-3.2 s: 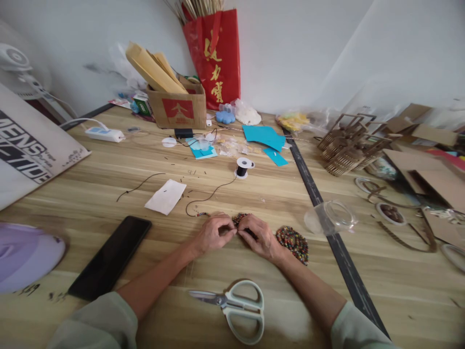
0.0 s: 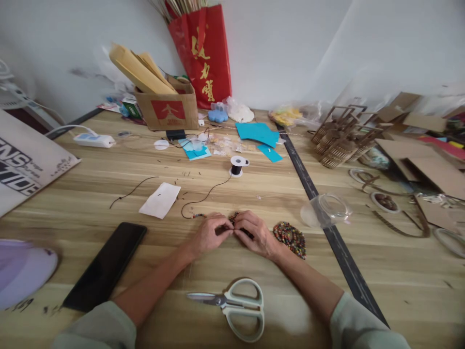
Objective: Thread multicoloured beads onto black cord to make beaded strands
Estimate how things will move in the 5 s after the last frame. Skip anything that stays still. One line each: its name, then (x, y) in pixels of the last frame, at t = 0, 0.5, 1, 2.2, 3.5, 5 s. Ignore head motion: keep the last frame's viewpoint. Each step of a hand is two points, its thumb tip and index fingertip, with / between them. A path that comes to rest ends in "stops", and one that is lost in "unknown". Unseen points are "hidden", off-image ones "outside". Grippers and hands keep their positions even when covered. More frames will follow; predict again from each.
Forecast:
right hand: (236, 232)/(233, 232) (236, 232)/(235, 232) (237, 232)/(235, 233) (238, 231)/(235, 232) (243, 222)/(238, 223) (236, 231)/(233, 229)

